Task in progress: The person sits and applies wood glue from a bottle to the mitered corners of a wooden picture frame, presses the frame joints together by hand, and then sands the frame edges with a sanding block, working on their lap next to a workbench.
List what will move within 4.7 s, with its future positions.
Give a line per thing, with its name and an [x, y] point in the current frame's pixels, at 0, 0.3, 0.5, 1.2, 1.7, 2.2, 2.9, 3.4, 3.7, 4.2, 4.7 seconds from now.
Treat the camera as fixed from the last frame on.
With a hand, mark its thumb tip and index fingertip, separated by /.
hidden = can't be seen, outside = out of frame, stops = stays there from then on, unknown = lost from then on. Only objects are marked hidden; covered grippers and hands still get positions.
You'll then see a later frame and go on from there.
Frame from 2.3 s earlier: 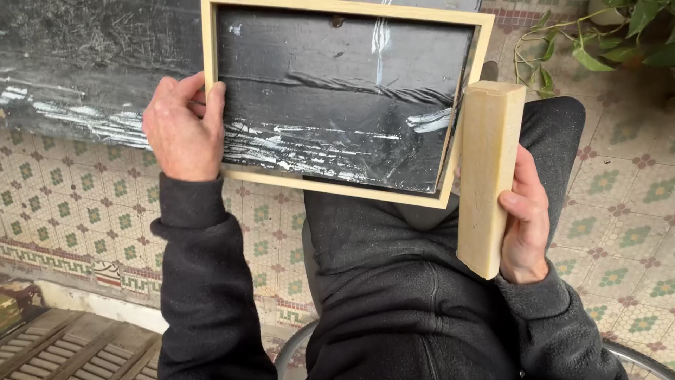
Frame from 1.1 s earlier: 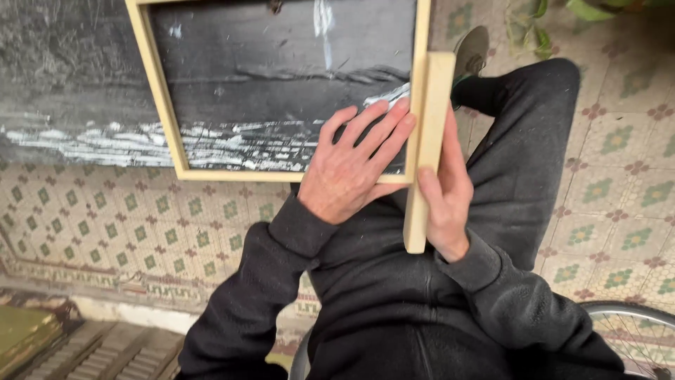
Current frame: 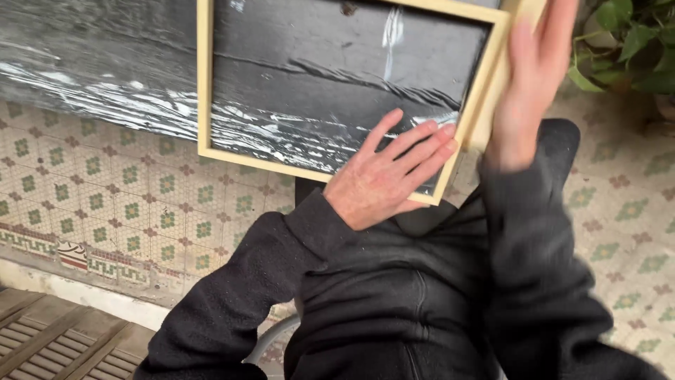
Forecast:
light wooden picture frame: [343, 90] [344, 83] [344, 73] [355, 68] [352, 70] [338, 52] [338, 71] [344, 60] [344, 78] [350, 74] [345, 81]
long wooden sanding block: [501, 63] [484, 139] [513, 53] [515, 32] outside [476, 84] [498, 49] [492, 66] [497, 62] [517, 62] [458, 177]
left hand: [428, 213]/[457, 141] [426, 209]/[456, 139] [427, 206]/[462, 134] [421, 196]/[448, 129] [414, 192]/[443, 126] [422, 186]/[450, 112] [435, 191]/[459, 115] [436, 187]/[455, 112] [439, 191]/[457, 118] [436, 195]/[460, 121] [434, 187]/[454, 120]
right hand: [521, 19]/outside [478, 143]/[514, 99] [520, 27]/outside [504, 53]/outside outside [487, 55]/[504, 23] [518, 27]/outside [485, 83]/[536, 31] [490, 73]/[535, 23] [517, 56]/outside [445, 184]/[484, 144]

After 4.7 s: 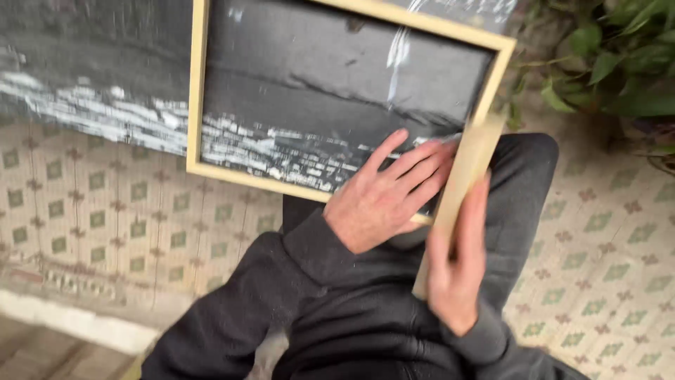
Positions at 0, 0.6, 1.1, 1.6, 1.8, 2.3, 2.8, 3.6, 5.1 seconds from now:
light wooden picture frame: [340, 103] [343, 100] [343, 93] [344, 92] [347, 99] [341, 106] [341, 100] [367, 89] [370, 55]
long wooden sanding block: [457, 206] [490, 85] [498, 187] [485, 165] [508, 110] [506, 71] [541, 42] [527, 196] [479, 180]
left hand: [427, 213]/[451, 147] [427, 223]/[450, 152] [423, 221]/[457, 147] [426, 228]/[457, 154] [427, 230]/[457, 158] [425, 227]/[453, 156] [425, 227]/[451, 153] [444, 223]/[452, 205] [408, 195]/[435, 166]
right hand: [442, 213]/[483, 174] [493, 74]/[530, 18] [511, 196]/[523, 162] [478, 183]/[514, 138] [499, 128]/[537, 82] [503, 76]/[555, 20] outside/[566, 17] [526, 204]/[546, 169] [475, 198]/[502, 154]

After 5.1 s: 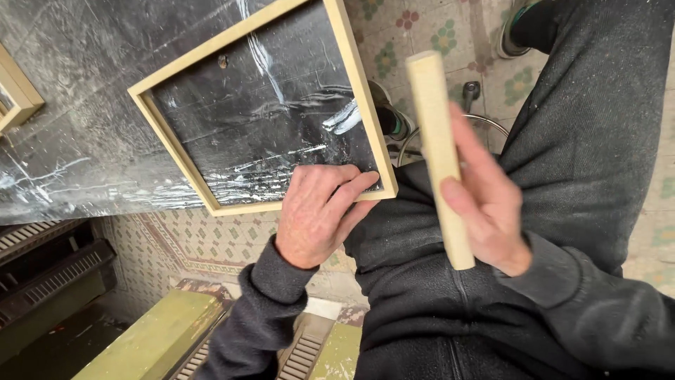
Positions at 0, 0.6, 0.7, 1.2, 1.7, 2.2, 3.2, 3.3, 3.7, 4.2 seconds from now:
light wooden picture frame: [264, 111] [262, 141] [266, 133] [265, 128] [267, 127] [258, 117] [265, 127] [260, 118] [273, 144] [250, 167]
long wooden sanding block: [441, 160] [364, 163] [369, 227] [367, 162] [378, 110] [366, 94] [389, 164] [400, 240] outside [507, 94]
left hand: [374, 207]/[373, 175] [367, 207]/[371, 199] [368, 210]/[375, 194] [367, 210]/[376, 195] [380, 205]/[383, 196] [371, 195]/[373, 190] [376, 212]/[381, 202] [375, 213]/[379, 201] [382, 231]/[386, 218] [343, 279]/[330, 268]
right hand: [446, 182]/[457, 116] [386, 155]/[391, 95] [400, 214]/[403, 154] [391, 168]/[399, 108] [372, 82]/[371, 38] [363, 74]/[366, 23] [387, 149]/[395, 88] [407, 227]/[414, 169] outside [521, 93]/[529, 24]

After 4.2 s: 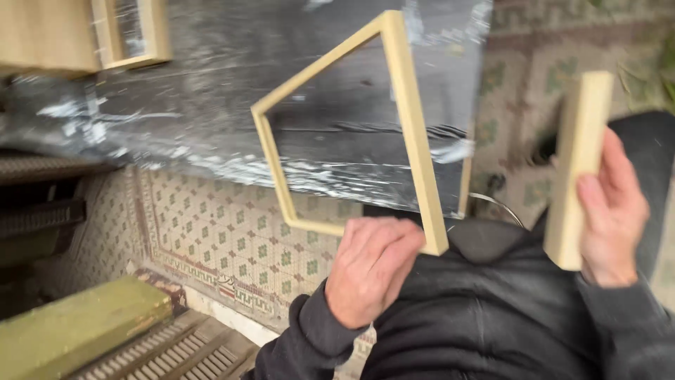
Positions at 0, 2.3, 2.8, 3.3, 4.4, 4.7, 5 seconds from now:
light wooden picture frame: [346, 142] [210, 41] [210, 41] [210, 41] hidden hidden hidden
long wooden sanding block: [578, 169] hidden [376, 21] [376, 21] [376, 21] outside outside
light wooden picture frame: hidden [55, 108] [78, 90] [241, 148] [293, 117] stops
left hand: [410, 249]/[418, 230] [66, 67]/[62, 73] [116, 132]/[105, 126] [253, 219]/[247, 197] [359, 193]/[336, 150] outside outside

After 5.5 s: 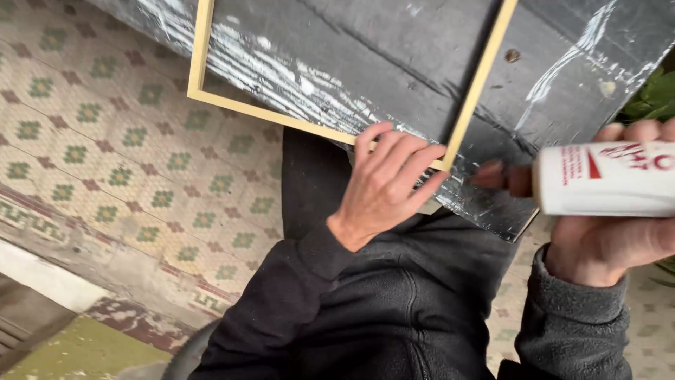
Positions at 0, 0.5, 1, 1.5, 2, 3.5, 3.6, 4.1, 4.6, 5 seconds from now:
light wooden picture frame: [353, 47] [354, 70] [361, 73] [382, 88] [387, 97] [343, 53] [346, 52] [396, 97] [399, 103] [406, 106]
white glue bottle with brown nozzle: [612, 179] [609, 166] [593, 172] [586, 158] [581, 158] [615, 232] [612, 223] [589, 181] [584, 185] [578, 187]
left hand: [447, 174]/[439, 146] [462, 175]/[439, 129] [465, 179]/[450, 142] [456, 181]/[450, 160] [454, 176]/[449, 161] [421, 149]/[443, 88] [384, 164]/[405, 108] [477, 205]/[436, 129] [473, 197]/[438, 128] [454, 188]/[456, 151]
right hand: outside [635, 216]/[596, 147] [616, 237]/[572, 148] [574, 215]/[553, 143] [565, 207]/[541, 159] outside/[654, 218] outside/[640, 218] [634, 253]/[599, 166] [622, 258]/[578, 169] [590, 263]/[558, 177]

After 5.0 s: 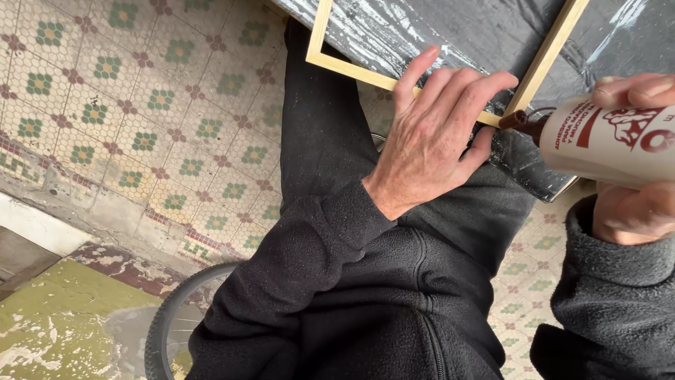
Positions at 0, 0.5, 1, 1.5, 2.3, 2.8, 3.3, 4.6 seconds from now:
light wooden picture frame: [448, 19] [445, 18] outside outside outside outside outside outside
white glue bottle with brown nozzle: [614, 142] [606, 136] [662, 188] [644, 197] [628, 206] [616, 201] [662, 209] outside
left hand: [491, 130]/[511, 74] [485, 118]/[518, 68] [487, 136]/[517, 102] [516, 206]/[527, 137] [544, 146]/[534, 46] [525, 183]/[548, 94] [579, 28]/outside [554, 150]/[539, 35]
right hand: [673, 206]/[628, 111] [653, 187]/[618, 108] outside unknown

